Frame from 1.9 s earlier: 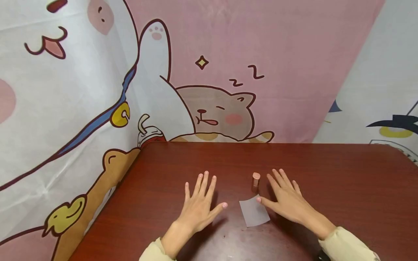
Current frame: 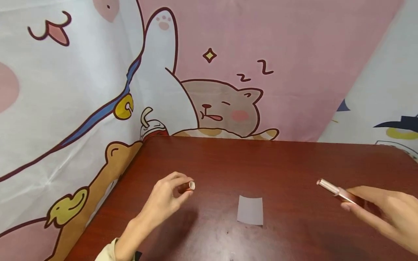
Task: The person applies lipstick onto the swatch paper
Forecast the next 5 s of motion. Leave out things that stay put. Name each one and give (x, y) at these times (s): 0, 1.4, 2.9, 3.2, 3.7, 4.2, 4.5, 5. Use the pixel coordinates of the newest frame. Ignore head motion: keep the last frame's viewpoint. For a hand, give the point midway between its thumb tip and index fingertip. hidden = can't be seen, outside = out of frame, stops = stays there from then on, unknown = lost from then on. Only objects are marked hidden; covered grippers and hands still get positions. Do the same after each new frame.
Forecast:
rose-gold lipstick tube: hidden (287, 191) (263, 202) (265, 201) (264, 202) (255, 198) (270, 198) (261, 186)
rose-gold lipstick cap: (187, 187) (216, 206) stops
left hand: (203, 190) (275, 192) (266, 196) (266, 195) (266, 195) (260, 194) (270, 202) (249, 228)

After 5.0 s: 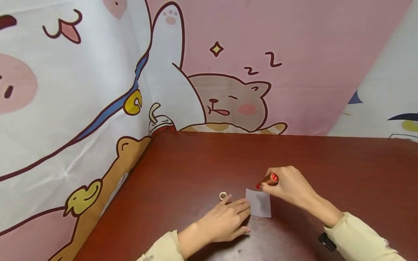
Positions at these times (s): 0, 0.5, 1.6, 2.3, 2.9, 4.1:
rose-gold lipstick tube: (268, 181) (265, 178) (262, 182) (261, 181) (261, 183) (262, 191)
left hand: (256, 222) (268, 229) (268, 227) (255, 215) stops
right hand: (271, 184) (267, 184) (265, 189) (263, 188) (264, 191) (267, 197)

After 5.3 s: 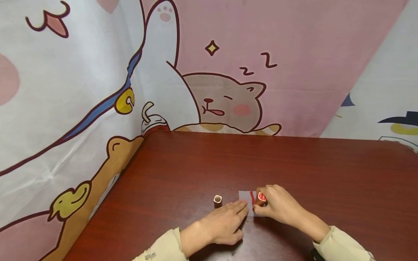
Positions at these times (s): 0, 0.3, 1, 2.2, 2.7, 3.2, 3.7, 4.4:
rose-gold lipstick tube: (260, 199) (261, 201) (262, 203) (280, 195) (282, 183) (268, 193) (265, 196) (264, 191)
left hand: (250, 221) (249, 222) (248, 222) (248, 220) (260, 211) (275, 191) (269, 192) (267, 186)
right hand: (264, 207) (263, 209) (264, 213) (278, 200) (284, 188) (277, 201) (280, 202) (275, 199)

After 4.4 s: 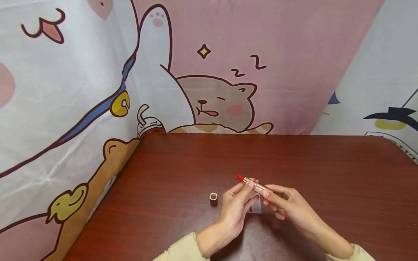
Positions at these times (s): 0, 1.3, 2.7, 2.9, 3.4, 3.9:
left hand: (259, 181) (258, 182) (256, 186) (255, 186) (225, 191) (230, 203)

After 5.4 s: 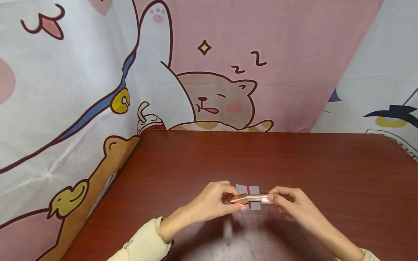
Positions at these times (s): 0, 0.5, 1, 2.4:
rose-gold lipstick tube: (262, 198) (263, 203) (266, 198) (270, 201)
rose-gold lipstick cap: (239, 199) (244, 204) (248, 199) (254, 193)
left hand: (245, 208) (252, 213) (257, 208) (257, 193)

